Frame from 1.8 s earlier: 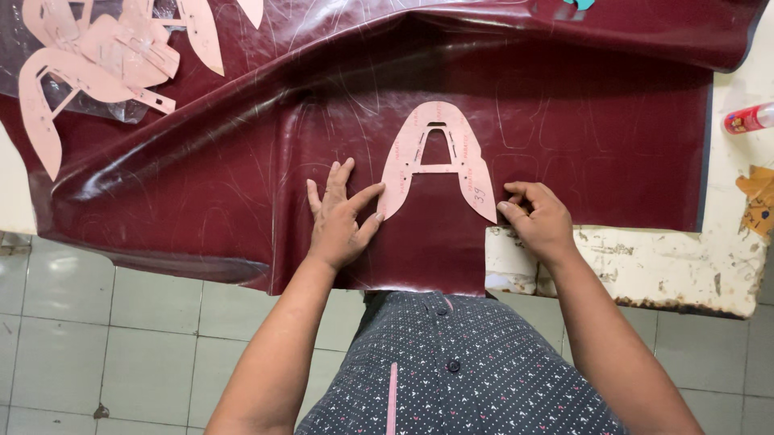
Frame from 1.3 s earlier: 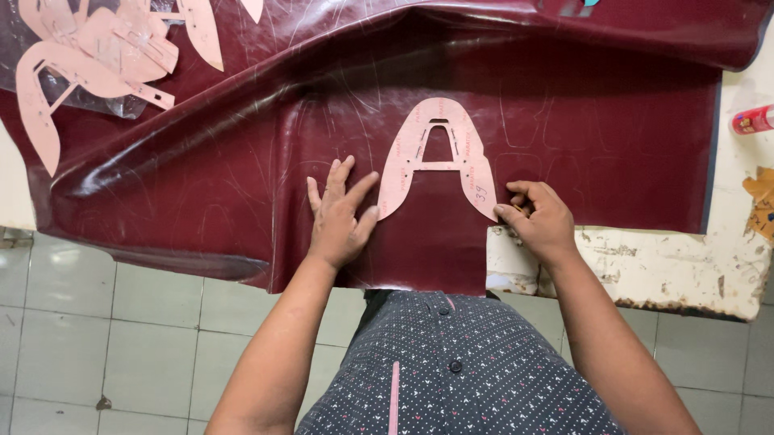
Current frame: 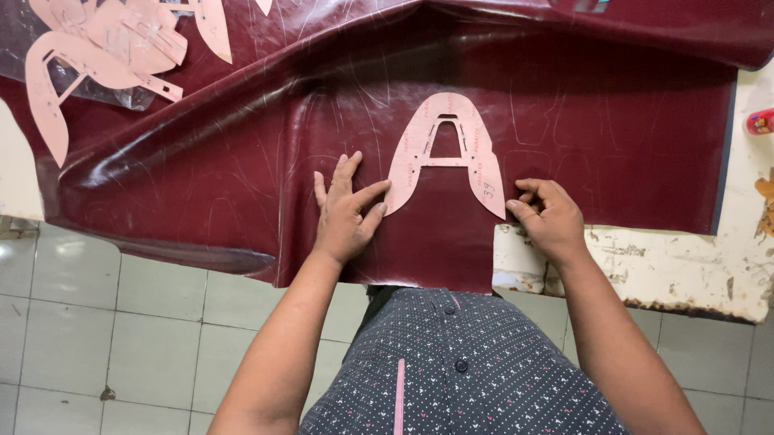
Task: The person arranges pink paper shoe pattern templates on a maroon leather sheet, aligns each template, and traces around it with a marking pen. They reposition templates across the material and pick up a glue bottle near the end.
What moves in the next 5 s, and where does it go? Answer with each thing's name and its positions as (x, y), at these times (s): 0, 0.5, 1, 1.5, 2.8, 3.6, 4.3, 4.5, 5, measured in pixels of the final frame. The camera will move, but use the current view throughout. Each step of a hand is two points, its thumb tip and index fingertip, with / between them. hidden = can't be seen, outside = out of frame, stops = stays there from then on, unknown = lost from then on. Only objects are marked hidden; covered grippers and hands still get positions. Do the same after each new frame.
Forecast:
left hand: (383, 210)/(388, 187) (383, 210)/(387, 186) (383, 208)/(371, 171) (385, 210)/(379, 177) (382, 207)/(389, 184) stops

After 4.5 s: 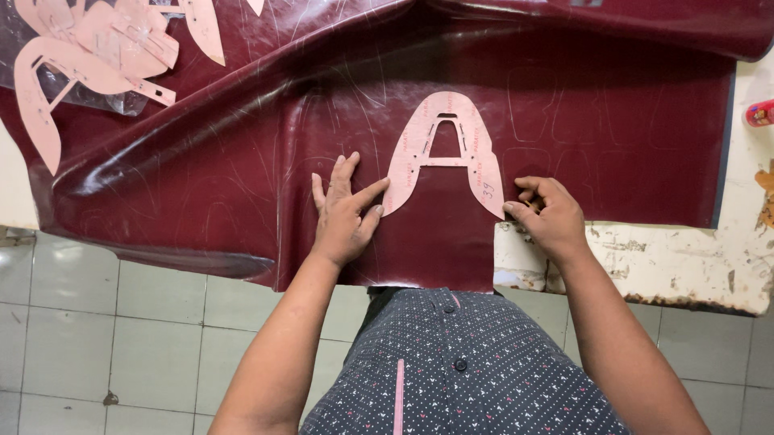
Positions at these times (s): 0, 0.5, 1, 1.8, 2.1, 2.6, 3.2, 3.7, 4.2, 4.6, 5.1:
thin yellow-brown marking pen: (522, 202) (523, 201) (524, 203) (527, 203) (524, 203) (523, 203) (517, 200) (411, 188) (425, 151) (436, 122) (449, 86)
left hand: (380, 211)/(386, 184) (380, 210)/(386, 183) (379, 211)/(381, 179) (380, 214)/(371, 176) (380, 214)/(383, 185) (382, 214)/(390, 188) (480, 229)/(485, 175) (484, 223)/(475, 177) (488, 208)/(495, 174) (493, 232)/(487, 186) (482, 233)/(492, 177)
right hand: (508, 206)/(518, 184) (508, 206)/(518, 184) (508, 207)/(518, 184) (508, 207)/(518, 185) (507, 207)/(518, 184) (506, 207)/(514, 182) (509, 207)/(507, 184) (418, 183)/(416, 181) (389, 203)/(391, 199) (414, 140)/(413, 136) (445, 85)/(447, 88)

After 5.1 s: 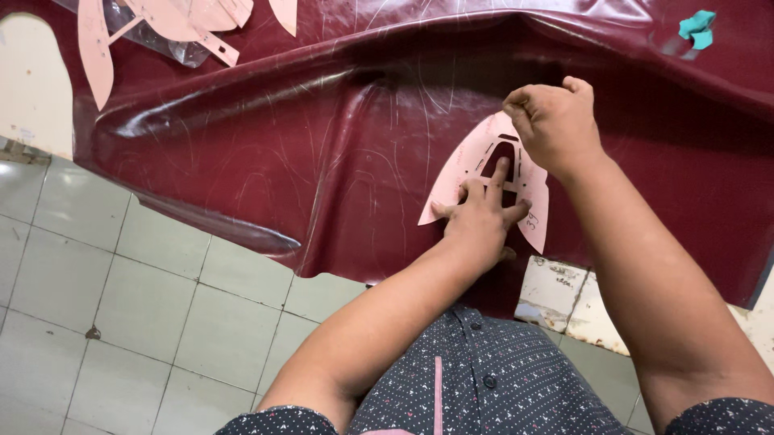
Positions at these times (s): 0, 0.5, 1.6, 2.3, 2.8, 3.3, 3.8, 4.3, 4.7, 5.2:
thin yellow-brown marking pen: (510, 106) (550, 150) (553, 264) (541, 221) (535, 222) (533, 199) (539, 193) (528, 154) (506, 143) (503, 188)
left hand: (506, 259)/(530, 206) (492, 256)/(527, 210) (500, 239)/(520, 206) (491, 238)/(520, 203) (480, 238)/(515, 220) (481, 233)/(515, 218) (482, 238)/(513, 215) (483, 240)/(517, 215) (488, 237)/(518, 216) (483, 244)/(501, 219)
right hand: (507, 104)/(508, 107) (549, 149)/(550, 149) (547, 266)/(546, 262) (535, 221)/(536, 218) (529, 220)/(529, 217) (524, 199)/(525, 196) (527, 194)/(529, 191) (521, 155)/(525, 154) (499, 148)/(503, 143) (496, 186)/(495, 179)

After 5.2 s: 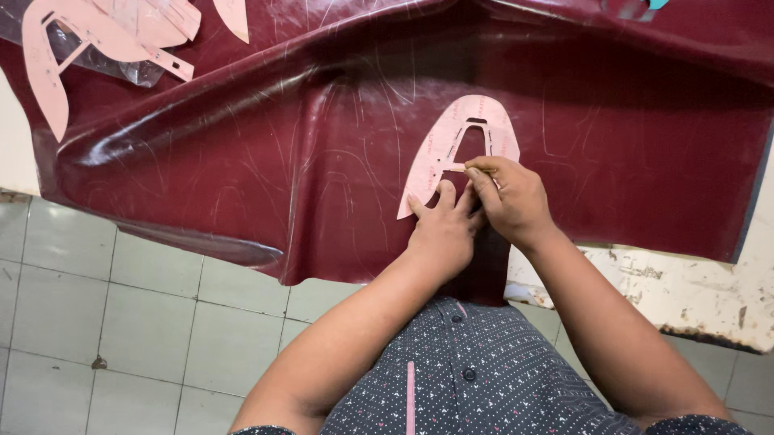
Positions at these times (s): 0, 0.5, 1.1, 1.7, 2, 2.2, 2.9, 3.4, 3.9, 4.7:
thin yellow-brown marking pen: (481, 173) (470, 175) (524, 163) (516, 165) (459, 173) (458, 174) (429, 211) (436, 208) (450, 177) (475, 146)
left hand: (470, 230)/(485, 204) (470, 233)/(473, 204) (468, 226)/(491, 194) (422, 181)/(431, 164) (420, 181)/(433, 168) (418, 184)/(432, 168) (416, 191)/(437, 164) (418, 194)/(436, 163) (417, 189)/(435, 166) (438, 178)/(442, 162)
right hand: (474, 172)/(473, 165) (463, 180)/(463, 171) (520, 152)/(508, 157) (509, 166)/(496, 173) (471, 178)/(464, 172) (465, 183)/(462, 175) (429, 217)/(431, 210) (440, 211)/(437, 204) (452, 179)/(453, 171) (470, 150)/(468, 147)

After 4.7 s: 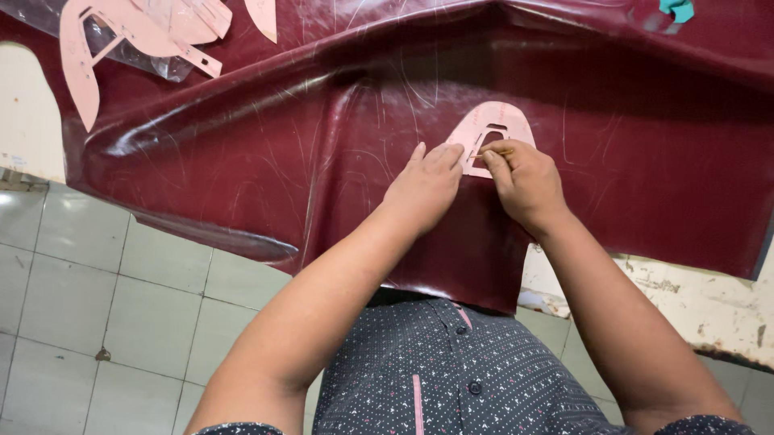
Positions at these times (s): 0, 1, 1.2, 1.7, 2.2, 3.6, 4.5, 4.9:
pink A-shaped shoe pattern template: (484, 172) (487, 175) (488, 176) (487, 177) (489, 176) (487, 174) (459, 205) (450, 237)
thin yellow-brown marking pen: (491, 151) (498, 124) (515, 119) (518, 125) (529, 138) (546, 186) hidden hidden
maroon leather sheet: (429, 117) (429, 117) (429, 117) (429, 117) (429, 117) (429, 117) (409, 133) (415, 135)
left hand: (452, 182)/(456, 167) (450, 182)/(465, 154) (446, 182)/(471, 146) (447, 180)/(474, 143) (454, 179)/(486, 168) (449, 183)/(482, 174) (419, 238)/(412, 183) (414, 264)/(410, 210)
right hand: (486, 155)/(484, 153) (493, 128)/(495, 126) (510, 118)/(510, 116) (510, 125)/(511, 122) (526, 136)/(527, 134) (537, 186)/(536, 182) (495, 251)/(520, 228) (488, 275)/(514, 258)

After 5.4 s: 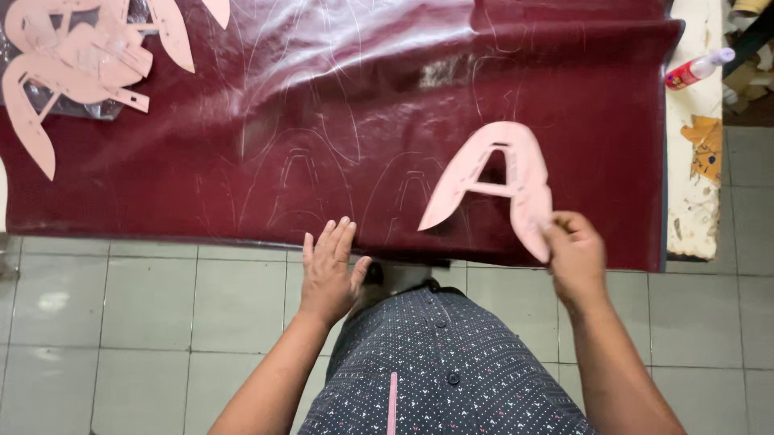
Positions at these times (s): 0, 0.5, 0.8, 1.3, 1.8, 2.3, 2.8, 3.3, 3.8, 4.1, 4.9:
pink A-shaped shoe pattern template: (490, 188) (415, 147) (417, 145) (427, 140) (423, 145) stops
thin yellow-brown marking pen: hidden (494, 179) (487, 188) (494, 202) (493, 202) (491, 206) stops
left hand: (368, 260)/(351, 223) (356, 228)/(351, 209) (369, 189)/(370, 155) (363, 167)/(375, 148) (356, 168)/(371, 152) (359, 173)/(371, 153) (364, 181)/(371, 154) (361, 189)/(356, 143) (361, 197)/(343, 157) stops
right hand: (544, 221)/(542, 216) (477, 194)/(484, 168) (468, 198)/(485, 167) (477, 204)/(486, 183) (477, 206)/(482, 189) stops

